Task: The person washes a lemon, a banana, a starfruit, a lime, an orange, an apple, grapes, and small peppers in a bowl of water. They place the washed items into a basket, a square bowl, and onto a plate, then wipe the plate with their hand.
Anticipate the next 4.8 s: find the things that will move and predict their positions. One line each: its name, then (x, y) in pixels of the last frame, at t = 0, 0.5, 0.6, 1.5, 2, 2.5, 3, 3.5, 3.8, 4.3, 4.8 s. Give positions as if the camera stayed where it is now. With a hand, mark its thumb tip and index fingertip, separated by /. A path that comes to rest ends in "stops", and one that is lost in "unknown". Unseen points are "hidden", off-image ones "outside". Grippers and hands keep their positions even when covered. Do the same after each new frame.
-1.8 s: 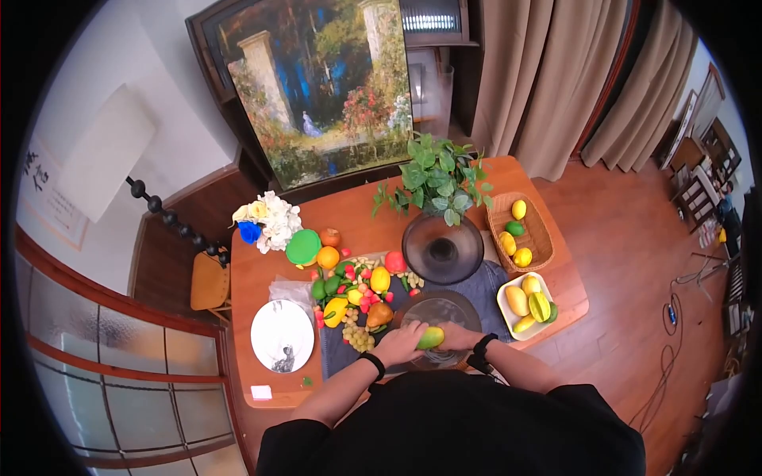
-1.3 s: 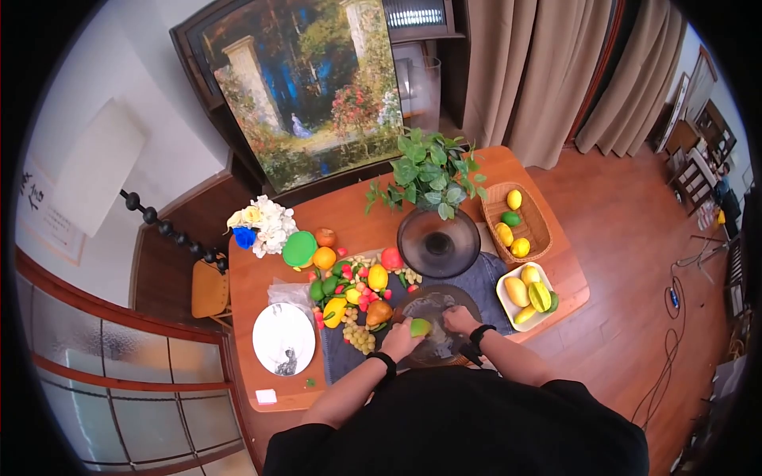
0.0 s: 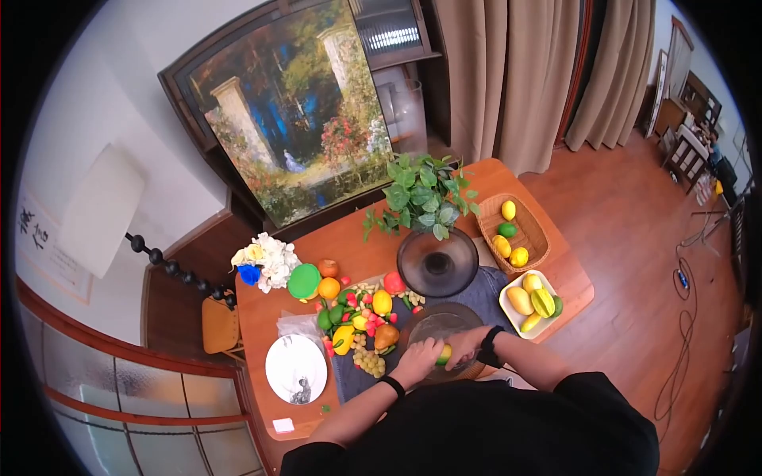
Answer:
left hand: (435, 359)/(438, 345) (444, 361)/(436, 365) (445, 363)/(436, 366) (436, 366)/(419, 355) (433, 365)/(434, 352) (422, 358)/(422, 348) (436, 368)/(430, 351) (435, 366)/(419, 366) (439, 361)/(430, 356) (438, 365)/(429, 363) (431, 335)/(429, 354)
right hand: (449, 370)/(452, 363) (443, 356)/(438, 342) (443, 357)/(438, 344) (444, 332)/(441, 335) (446, 361)/(432, 340) (444, 358)/(441, 343) (442, 360)/(432, 343) (452, 333)/(451, 331) (437, 340)/(433, 348) (442, 340)/(437, 342) (440, 361)/(440, 338)

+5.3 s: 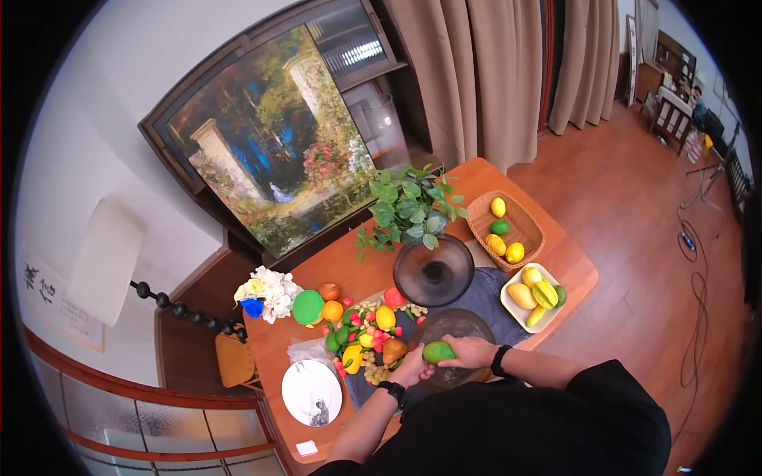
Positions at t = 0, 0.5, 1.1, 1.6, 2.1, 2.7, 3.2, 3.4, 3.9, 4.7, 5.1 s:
green mango: (438, 352) (462, 312) (518, 232) stops
yellow lemon: (385, 318) (385, 318) (385, 318) (385, 318) (385, 318) (390, 316) (389, 322) (402, 331) (434, 357) (445, 358) (436, 362)
left hand: (423, 342)/(432, 356) (426, 348)/(429, 346) (413, 356)/(416, 353) (403, 355)/(404, 352) (385, 326)/(378, 313) (397, 330)/(384, 309) (397, 332)/(382, 313) (406, 336)/(394, 320) (438, 364)/(426, 345) (442, 356)/(438, 348) (431, 350)/(443, 361)
right hand: (442, 365)/(449, 344) (464, 314)/(471, 302) (516, 238)/(519, 234) (515, 238)/(514, 233) (472, 332)/(467, 326) (474, 353)/(469, 346) (466, 352)/(462, 347) (465, 351)/(464, 347) (443, 343)/(438, 349) (439, 347)/(437, 364) (434, 346)/(438, 350)

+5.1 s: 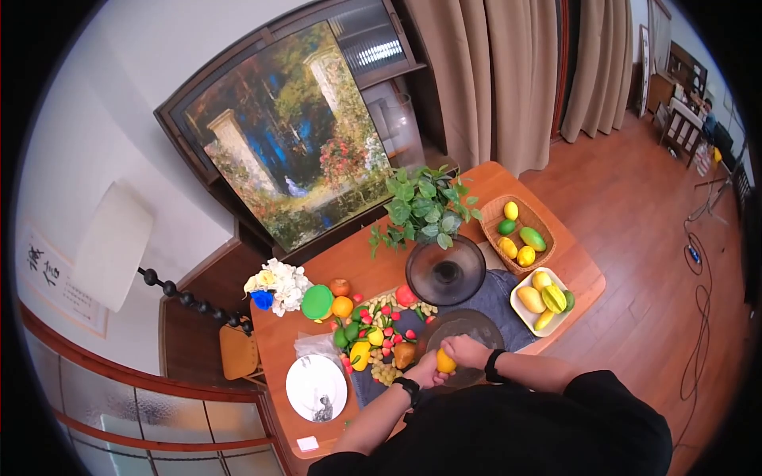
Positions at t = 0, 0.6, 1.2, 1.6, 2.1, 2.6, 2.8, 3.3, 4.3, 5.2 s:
left hand: (440, 349)/(452, 360) (441, 346)/(438, 353) (440, 341)/(441, 347) (438, 337)/(445, 347) (459, 350)/(456, 341) (442, 347)/(450, 353) (442, 347)/(449, 356) (442, 342)/(453, 351) (441, 339)/(454, 354) (436, 343)/(447, 353)
right hand: (445, 344)/(448, 349) (441, 350)/(444, 360) (442, 346)/(446, 348) (449, 347)/(443, 364) (453, 341)/(447, 352) (467, 334)/(471, 338) (458, 336)/(457, 343) (441, 343)/(445, 346) (444, 340)/(447, 353) (446, 347)/(449, 344)

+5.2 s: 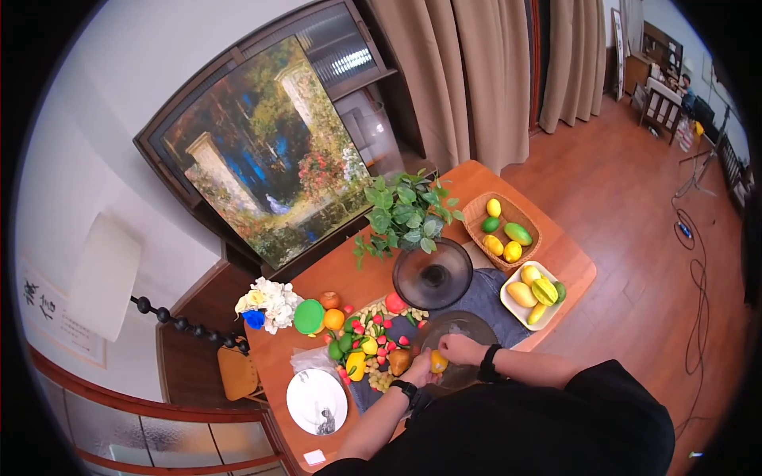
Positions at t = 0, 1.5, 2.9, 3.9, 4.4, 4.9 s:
yellow lemon: (438, 361) (495, 225) stops
short yellow banana: (355, 365) (355, 365) (361, 364) (412, 359) (448, 352) (437, 357)
left hand: (429, 347)/(442, 356) (402, 361)/(407, 361) (369, 369)/(352, 361) (384, 354)/(390, 356) (407, 358)/(397, 344) (442, 366)/(423, 354)
right hand: (439, 350)/(442, 348) (502, 241)/(502, 231) (460, 353)/(453, 343) (416, 362)/(416, 353) (454, 359)/(450, 340) (458, 340)/(464, 330)

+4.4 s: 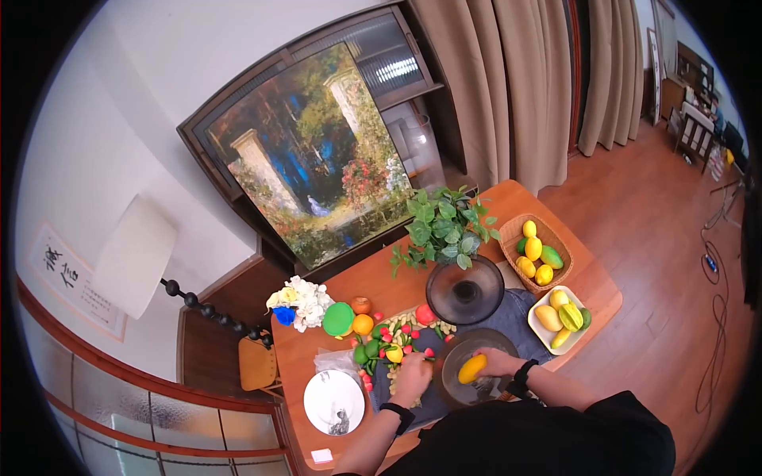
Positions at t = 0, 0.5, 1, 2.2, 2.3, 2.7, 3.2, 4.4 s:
short yellow banana: (472, 368) (460, 371) (465, 375) (468, 378) (474, 376) (479, 377) (460, 381) (466, 377)
left hand: (431, 369)/(423, 354) (463, 381)/(447, 367) (464, 369)/(466, 376) (460, 373)/(453, 370) (466, 374)/(458, 369) (477, 380)/(469, 371) (460, 368)/(471, 386) (459, 363)/(458, 373)
right hand: (477, 375)/(475, 356) (482, 356)/(489, 347) (465, 362)/(467, 359) (466, 360)/(472, 372) (467, 360)/(470, 377) (469, 368)/(468, 383) (464, 367)/(468, 369) (467, 359)/(469, 369)

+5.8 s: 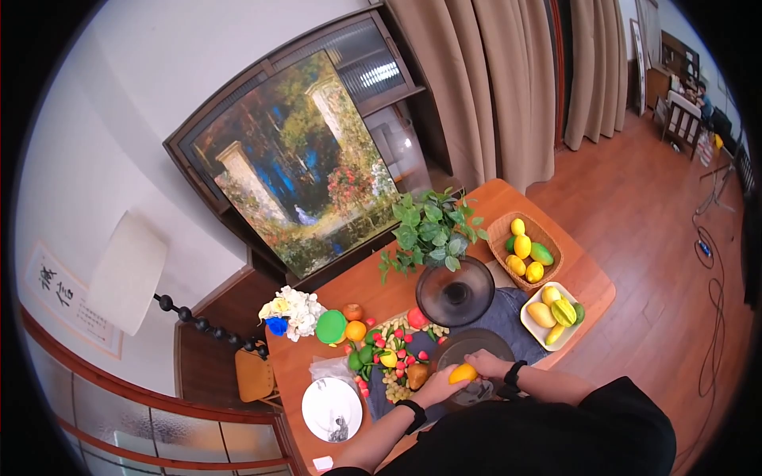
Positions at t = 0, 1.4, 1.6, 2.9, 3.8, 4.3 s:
short yellow banana: (462, 374) (453, 372) (451, 381) (455, 386) (464, 378) (455, 389)
left hand: (466, 379)/(459, 368) (435, 359)/(451, 370) (443, 361)/(461, 377) (461, 375)/(460, 383) (459, 368)/(454, 365) (449, 370)/(455, 380)
right hand: (467, 357)/(465, 370) (466, 355)/(462, 368) (457, 360)/(456, 363) (473, 353)/(477, 358) (463, 363)/(464, 380) (452, 375)/(461, 375)

